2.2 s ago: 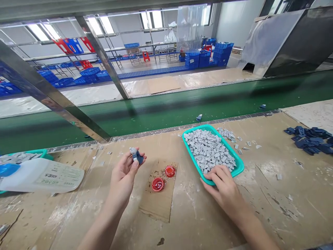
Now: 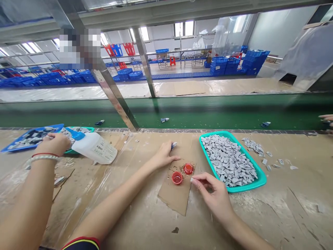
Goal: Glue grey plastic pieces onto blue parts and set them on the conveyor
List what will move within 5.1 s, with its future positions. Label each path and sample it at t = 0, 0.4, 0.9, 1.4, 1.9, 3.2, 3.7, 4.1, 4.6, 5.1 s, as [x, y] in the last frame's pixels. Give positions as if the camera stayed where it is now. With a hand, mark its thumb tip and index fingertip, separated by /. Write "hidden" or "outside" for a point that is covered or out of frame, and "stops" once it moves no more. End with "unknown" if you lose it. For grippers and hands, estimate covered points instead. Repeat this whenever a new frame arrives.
blue part with grey tip: [173, 145] [164, 147] [148, 152] [156, 159] [165, 165] [166, 150] [171, 135] [184, 112] [148, 118] [148, 118]
blue part with grey tip: [266, 124] [266, 124] [266, 124] [266, 124] [266, 124] [266, 124] [266, 124] [266, 124] [207, 119] [170, 140]
small grey plastic piece: [192, 180] [187, 174] [182, 164] [184, 164] [179, 170] [161, 158] [162, 142] hidden hidden hidden
small grey plastic piece: hidden hidden hidden hidden hidden hidden hidden hidden [217, 150] [190, 167]
left hand: [181, 157]/[175, 150] [171, 154]/[168, 149] [157, 155]/[159, 150] [168, 165]/[166, 158] [176, 172]/[173, 164] [163, 158]/[161, 148] [167, 141]/[166, 134] [177, 121]/[178, 111] [203, 123]/[200, 120] [167, 148]/[166, 143]
right hand: [194, 180]/[192, 181] [188, 174]/[189, 176] [182, 163]/[184, 167] [185, 164]/[186, 168] [180, 168]/[182, 173] [214, 162]/[210, 155] [230, 149]/[232, 147] [231, 149]/[232, 153] [221, 152]/[216, 151] [193, 164]/[192, 168]

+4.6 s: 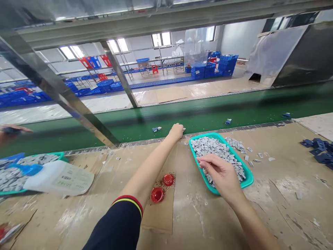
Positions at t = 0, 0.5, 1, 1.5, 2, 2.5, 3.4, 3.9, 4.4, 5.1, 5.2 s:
blue part with grey tip: [184, 129] [130, 172] [122, 203] [132, 201] [148, 200] [156, 202] [166, 126] [125, 138] stops
blue part with grey tip: [228, 122] [228, 122] [228, 122] [228, 122] [228, 122] [228, 122] [228, 122] [179, 127] [131, 171] [143, 194] [148, 195]
small grey plastic piece: [198, 160] [175, 183] [167, 181] [170, 181] [164, 196] [168, 202] hidden hidden hidden hidden hidden
small grey plastic piece: hidden hidden hidden hidden hidden hidden hidden [189, 162] [170, 180] [170, 182] [167, 188]
left hand: [187, 129]/[184, 127] [146, 168]/[145, 161] [136, 202]/[134, 194] [150, 200]/[145, 192] [163, 202]/[157, 194] [165, 207]/[162, 196] [157, 136]/[159, 124] [181, 129]/[179, 127] [148, 174]/[144, 166] [156, 197]/[148, 191] [160, 198]/[152, 192]
right hand: [202, 162]/[198, 161] [177, 180]/[178, 183] [167, 178]/[171, 183] [171, 178]/[175, 184] [165, 190]/[169, 197] [164, 198]/[167, 198] [205, 157]/[204, 160] [192, 165]/[189, 162] [171, 179]/[173, 181] [172, 183]/[173, 185] [170, 187]/[172, 190]

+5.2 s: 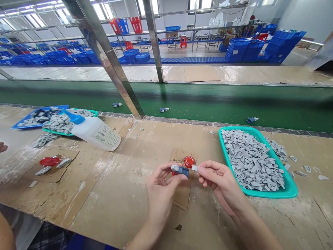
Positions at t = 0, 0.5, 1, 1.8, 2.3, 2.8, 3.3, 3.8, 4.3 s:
blue part with grey tip: [181, 170] [195, 174] [189, 148] [206, 112] [168, 102] stops
blue part with grey tip: [252, 119] [252, 119] [252, 119] [252, 119] [223, 110] [212, 115] [151, 162] [179, 168] [190, 172]
small grey plastic piece: [195, 168] [195, 177] [169, 154] hidden hidden hidden hidden hidden hidden
small grey plastic piece: hidden hidden hidden hidden hidden [207, 160] [191, 161] [197, 162] [193, 174]
left hand: [186, 175]/[178, 167] [194, 179]/[187, 170] [173, 153]/[171, 143] [183, 120]/[188, 113] [212, 112]/[210, 109] [194, 120]/[200, 118] [157, 165]/[152, 159] [185, 173]/[176, 165] [193, 178]/[184, 168]
right hand: [200, 168]/[199, 171] [196, 175]/[198, 178] [238, 155]/[236, 153] [231, 144]/[230, 144] [239, 143]/[233, 143] [212, 162]/[209, 161] [193, 161]/[193, 165] [200, 164]/[198, 166] [196, 175]/[195, 178]

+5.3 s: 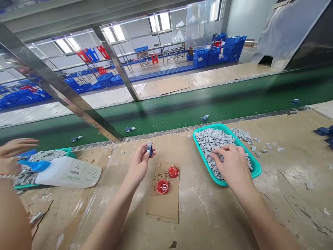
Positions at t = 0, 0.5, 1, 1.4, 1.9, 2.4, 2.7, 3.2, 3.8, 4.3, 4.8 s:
blue part with grey tip: [150, 148] [168, 119] [114, 135] stops
blue part with grey tip: [205, 117] [205, 117] [189, 119] [158, 138] [130, 204] [148, 190] [159, 187] [170, 188] [172, 178] [149, 152] [160, 132]
small grey plastic piece: hidden [209, 150] [184, 172] [177, 174] [171, 174] [171, 174] [168, 184] [170, 190] [171, 186] [148, 156] hidden
left hand: [149, 150]/[152, 144] [163, 126]/[166, 120] [195, 122]/[191, 119] [173, 136]/[173, 134] [141, 202]/[133, 199] [154, 193]/[148, 187] [163, 191]/[157, 184] [168, 195]/[164, 189] [172, 188]/[170, 172] [151, 153]/[151, 147] [160, 136]/[160, 128]
right hand: [213, 154]/[214, 153] [210, 151]/[208, 149] [186, 172]/[182, 172] [177, 174]/[179, 175] [172, 173]/[175, 177] [172, 174]/[176, 176] [169, 183]/[174, 188] [168, 189]/[176, 191] [173, 183]/[175, 191] [212, 152]/[208, 149] [210, 150]/[209, 152]

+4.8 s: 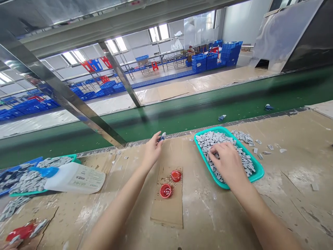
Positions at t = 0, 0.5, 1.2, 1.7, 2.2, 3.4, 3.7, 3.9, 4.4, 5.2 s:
blue part with grey tip: [162, 137] [168, 122] [151, 132] [151, 132] [151, 132] [151, 132] [151, 132] [151, 132] hidden hidden
blue part with grey tip: [222, 117] [222, 117] [206, 113] [146, 164] [148, 188] [180, 189] [184, 191] [180, 179] [160, 133] [159, 131]
blue part with grey tip: [269, 107] [269, 107] [269, 107] [269, 107] [269, 107] [269, 107] [269, 107] [269, 107] [269, 107] [201, 115]
small grey plastic piece: hidden hidden [195, 165] [178, 175] [175, 178] [177, 191] [179, 193] [179, 184] hidden hidden
left hand: [162, 141]/[162, 132] [171, 123]/[172, 120] [204, 118]/[205, 115] [154, 167]/[152, 158] [155, 190]/[150, 185] [178, 197]/[167, 191] [181, 199]/[172, 193] [181, 189]/[177, 176] [161, 134]/[164, 130] [196, 122]/[194, 121]
right hand: [212, 152]/[211, 154] [214, 152]/[212, 144] [198, 167]/[195, 170] [177, 175]/[181, 177] [175, 178]/[180, 180] [177, 189]/[183, 195] [177, 193]/[184, 193] [180, 183]/[185, 187] [216, 154]/[216, 154] [198, 165]/[197, 169]

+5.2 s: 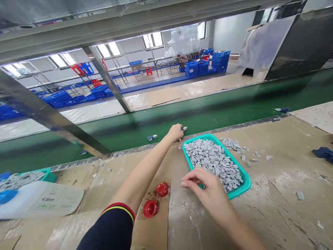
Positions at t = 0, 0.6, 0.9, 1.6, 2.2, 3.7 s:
blue part with grey tip: [184, 128] [94, 216] [100, 233] [126, 223] [150, 218] [140, 160]
small grey plastic piece: [184, 183] [162, 195] [161, 194] [162, 195] [158, 214] [143, 161]
left hand: [186, 130]/[184, 128] [118, 210]/[115, 203] [120, 231]/[110, 233] [138, 223]/[129, 218] [157, 224]/[147, 217] [147, 159]/[147, 150]
right hand: [184, 181]/[183, 186] [162, 194]/[166, 196] [161, 194]/[167, 194] [161, 194]/[166, 195] [158, 213]/[163, 216] [200, 170]/[196, 168]

